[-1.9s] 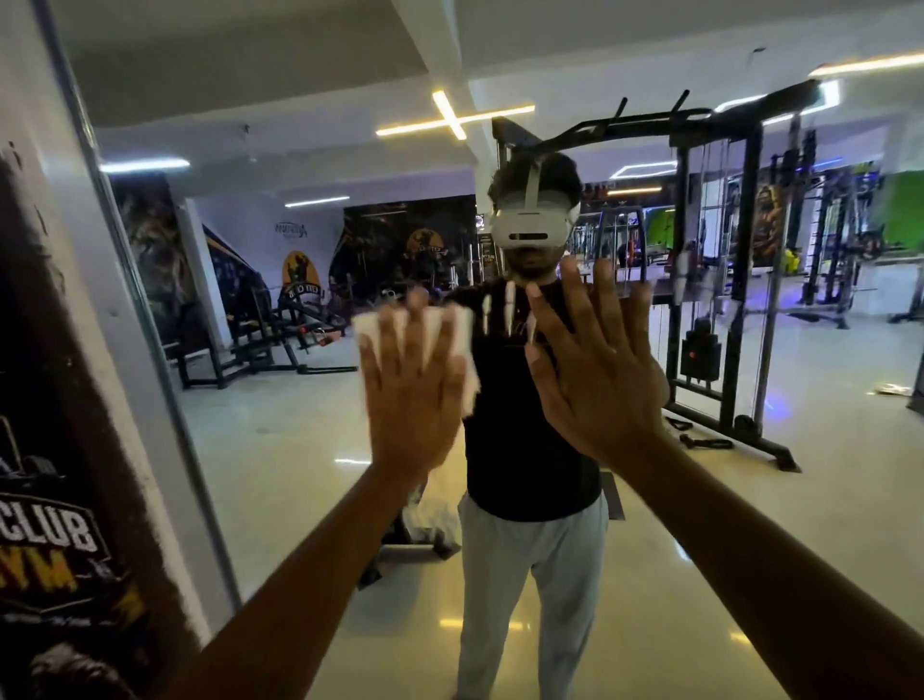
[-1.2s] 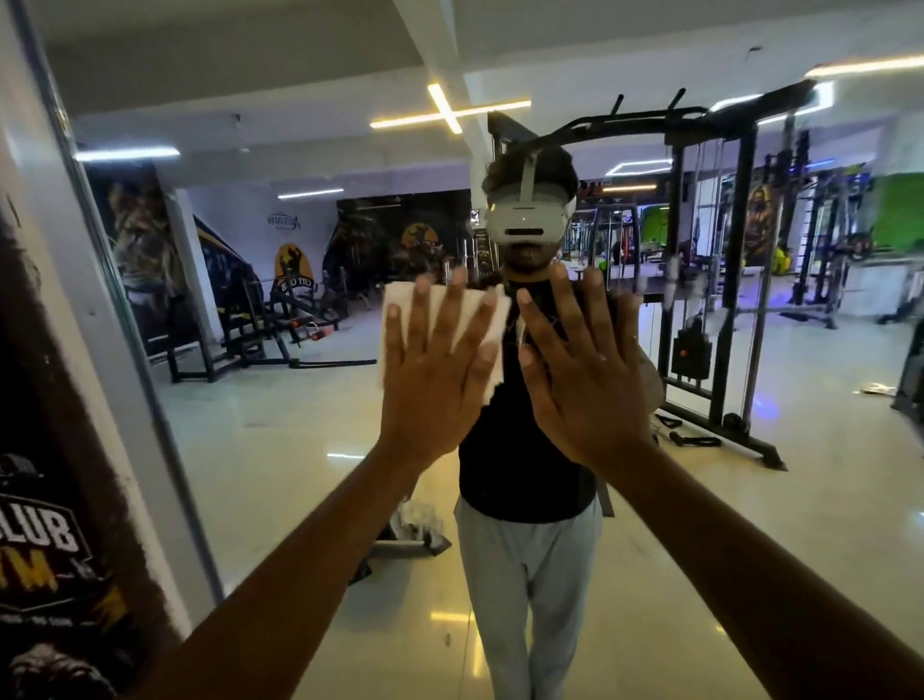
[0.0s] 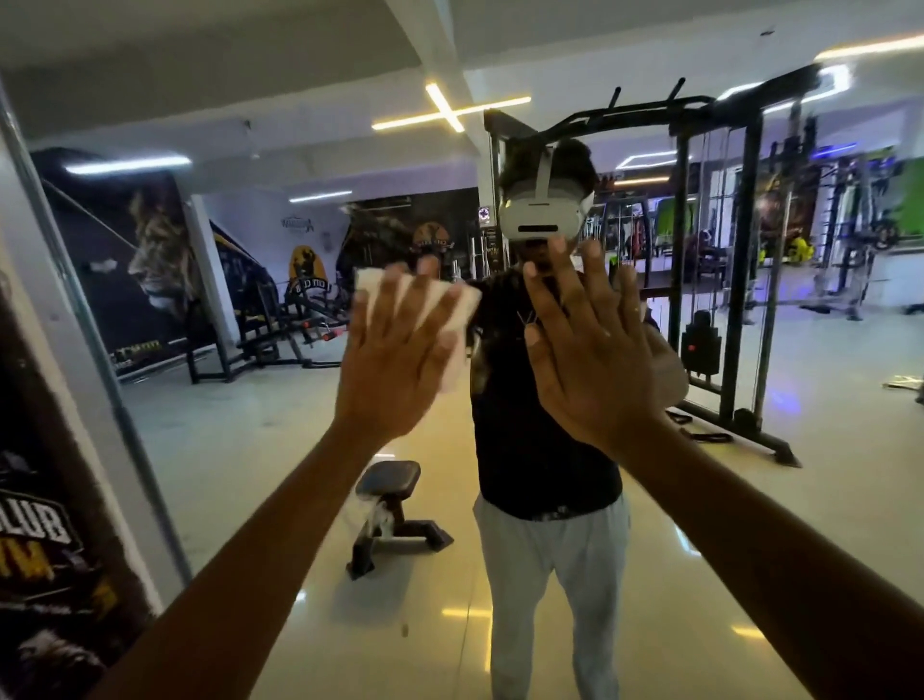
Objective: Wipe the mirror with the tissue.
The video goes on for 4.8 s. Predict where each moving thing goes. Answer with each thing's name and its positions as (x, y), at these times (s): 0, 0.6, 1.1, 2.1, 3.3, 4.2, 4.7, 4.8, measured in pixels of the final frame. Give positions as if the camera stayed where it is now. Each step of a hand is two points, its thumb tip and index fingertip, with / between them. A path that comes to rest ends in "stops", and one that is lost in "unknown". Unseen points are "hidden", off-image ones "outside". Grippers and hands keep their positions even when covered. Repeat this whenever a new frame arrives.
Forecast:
white folded tissue: (413, 329) (470, 397) (353, 283) (434, 300) (385, 373) (490, 355) (597, 343) (507, 275)
left hand: (445, 332)/(448, 276) (503, 415)/(515, 363) (380, 268)/(348, 217) (463, 318)/(478, 258) (423, 375)/(405, 320) (518, 345)/(480, 295) (623, 345)/(632, 281) (536, 264)/(508, 207)
right hand: (542, 322)/(548, 258) (556, 329)/(560, 264) (552, 324)/(558, 256) (535, 283)/(539, 216) (527, 363)/(539, 303) (654, 341)/(685, 275) (696, 323)/(716, 257) (703, 323)/(721, 258)

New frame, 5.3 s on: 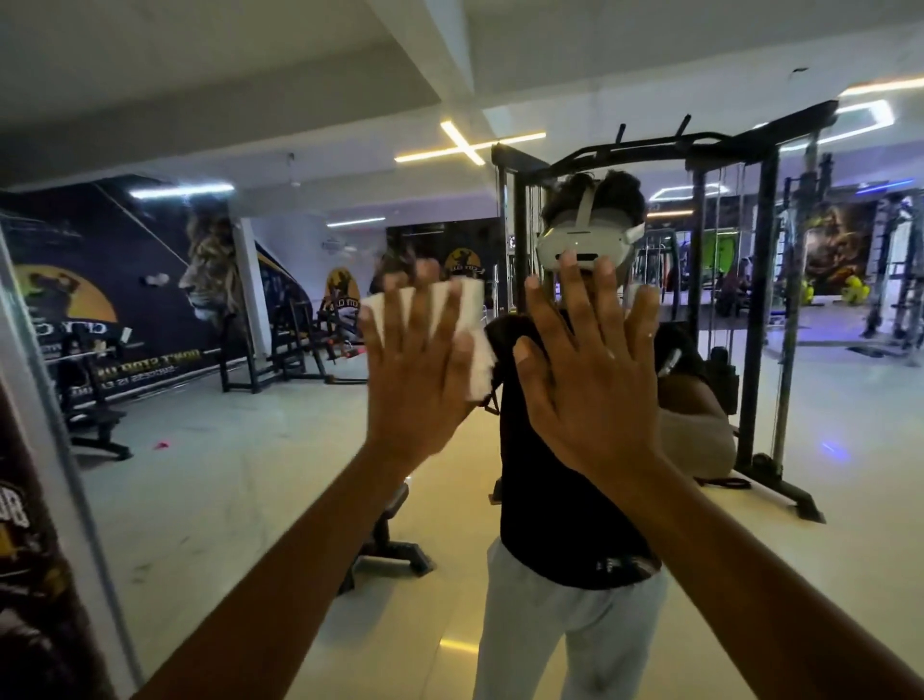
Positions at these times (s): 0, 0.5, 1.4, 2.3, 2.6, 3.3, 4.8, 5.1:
white folded tissue: (427, 342) (412, 341) (317, 226) (432, 370) (407, 338) (461, 263) (596, 354) (570, 330)
left hand: (457, 330)/(445, 272) (439, 339)/(443, 282) (339, 208)/(318, 163) (470, 380)/(474, 320) (442, 334)/(419, 276) (495, 253)/(470, 193) (630, 345)/(595, 287) (597, 328)/(566, 273)
right hand: (534, 338)/(549, 273) (530, 330)/(551, 257) (492, 279)/(508, 207) (539, 336)/(570, 263) (570, 354)/(601, 281) (635, 341)/(662, 262) (797, 334)/(818, 256) (799, 336)/(819, 256)

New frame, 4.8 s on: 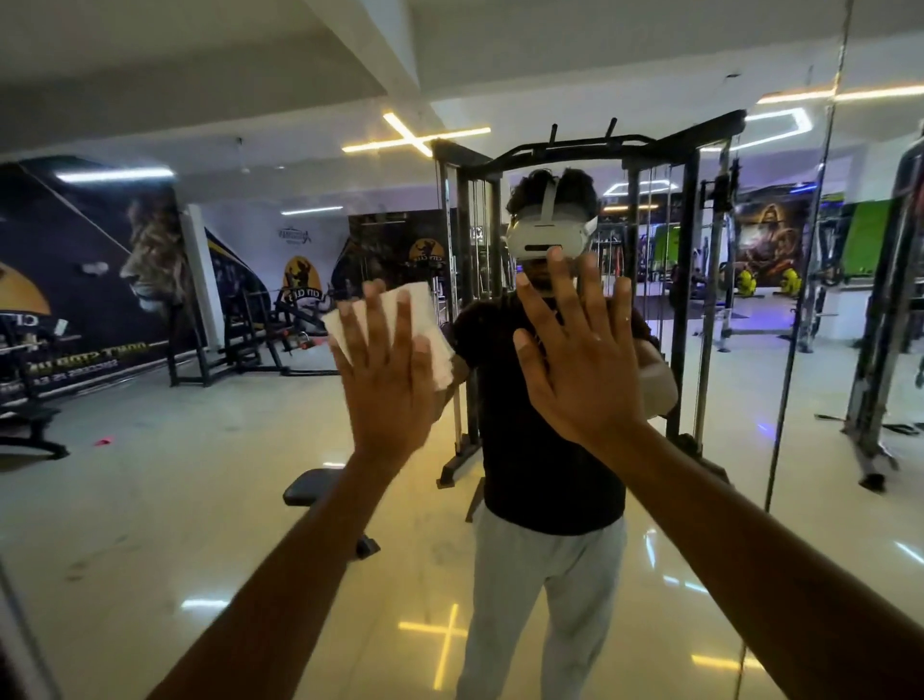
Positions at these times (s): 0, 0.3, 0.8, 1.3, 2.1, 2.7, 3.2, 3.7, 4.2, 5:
white folded tissue: (388, 345) (368, 325) (373, 280) (427, 305) (466, 309) (459, 244) (597, 353) (598, 381) (506, 289) (532, 190)
left hand: (415, 337)/(389, 290) (388, 323)/(366, 278) (417, 273)/(381, 226) (461, 312)/(466, 253) (495, 323)/(509, 265) (498, 236)/(462, 184) (633, 354)/(627, 293) (613, 397)/(636, 344) (530, 286)/(502, 232) (568, 168)/(531, 110)
right hand: (527, 328)/(537, 268) (529, 330)/(538, 268) (521, 312)/(531, 251) (498, 291)/(512, 226) (551, 292)/(579, 221) (660, 287)/(679, 215) (694, 288)/(706, 218) (700, 318)/(711, 249) (706, 327)/(711, 260) (716, 299)/(736, 227)

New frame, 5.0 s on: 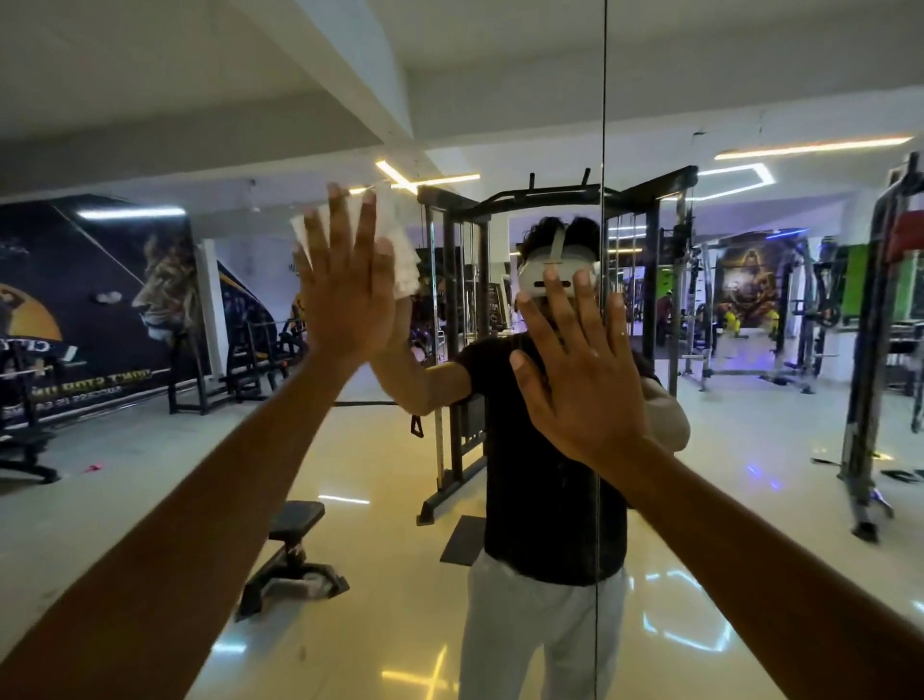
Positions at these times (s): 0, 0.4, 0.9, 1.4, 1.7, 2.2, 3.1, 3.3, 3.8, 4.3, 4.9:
white folded tissue: (355, 253) (397, 274) (482, 306) (713, 371) (752, 380) (781, 402) (674, 335) (791, 472) (663, 285) (716, 226) (863, 326)
left hand: (378, 236)/(353, 187) (420, 270)/(400, 219) (521, 311)/(495, 253) (755, 393)/(760, 327) (795, 380)/(774, 318) (805, 423)/(808, 360) (703, 334)/(673, 282) (828, 488)/(827, 427) (708, 279)/(659, 225) (756, 223)/(714, 162) (903, 341)/(922, 271)
right hand: (523, 349)/(536, 286) (568, 335)/(603, 267) (662, 361)/(703, 291) (839, 338)/(877, 261) (898, 348)/(906, 278) (917, 357)/(919, 287) outside (923, 371)/outside (898, 338)/(915, 267) (894, 317)/(916, 244) outside

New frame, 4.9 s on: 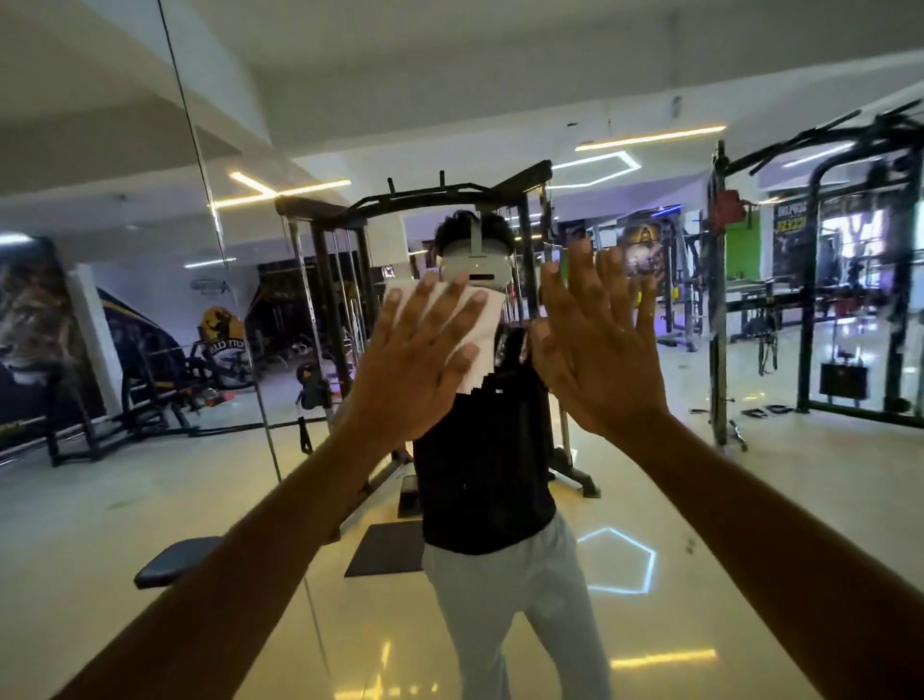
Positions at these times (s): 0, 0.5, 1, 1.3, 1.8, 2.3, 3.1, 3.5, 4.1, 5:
white folded tissue: (440, 336) (448, 290) (524, 369) (458, 360) (515, 477) (486, 444) (562, 338) (638, 308) (767, 384) (673, 400)
left hand: (472, 345)/(474, 287) (481, 285)/(452, 235) (554, 364)/(517, 321) (478, 358)/(436, 321) (548, 474)/(511, 434) (513, 449)/(495, 394) (588, 337)/(572, 281) (668, 310)/(640, 257) (786, 383)/(778, 327) (688, 398)/(661, 353)
right hand: (549, 321)/(565, 257) (648, 323)/(653, 260) (655, 341)/(649, 284) (642, 362)/(633, 303) (634, 376)/(632, 319) (615, 381)/(623, 324) (724, 345)/(745, 282) (809, 314)/(825, 246) (848, 303)/(850, 241) (845, 313)/(854, 246)

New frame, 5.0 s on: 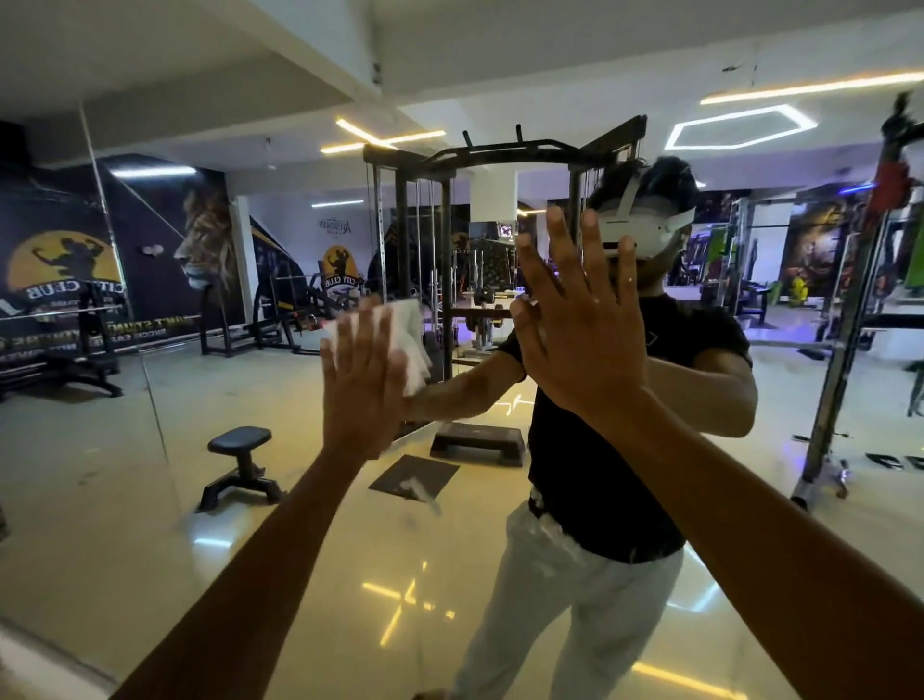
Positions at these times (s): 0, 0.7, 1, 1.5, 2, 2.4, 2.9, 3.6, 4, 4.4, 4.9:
white folded tissue: (375, 352) (394, 343) (406, 262) (430, 258) (452, 218) (488, 260) (588, 349) (498, 344) (550, 299) (544, 207) (690, 207)
left hand: (395, 354)/(377, 309) (417, 354)/(414, 300) (450, 274)/(434, 217) (452, 280)/(460, 219) (487, 225)/(461, 168) (524, 273)/(487, 224) (625, 360)/(602, 302) (515, 345)/(478, 301) (572, 301)/(536, 248) (573, 203)/(530, 154) (742, 206)/(730, 132)
right hand: (523, 295)/(535, 225) (490, 323)/(499, 261) (495, 277)/(511, 213) (509, 277)/(529, 207) (679, 286)/(713, 208) (757, 299)/(772, 221) (753, 315)/(775, 232) (756, 326)/(772, 246) (762, 329)/(782, 249) (786, 302)/(821, 218) (820, 281)/(853, 194)

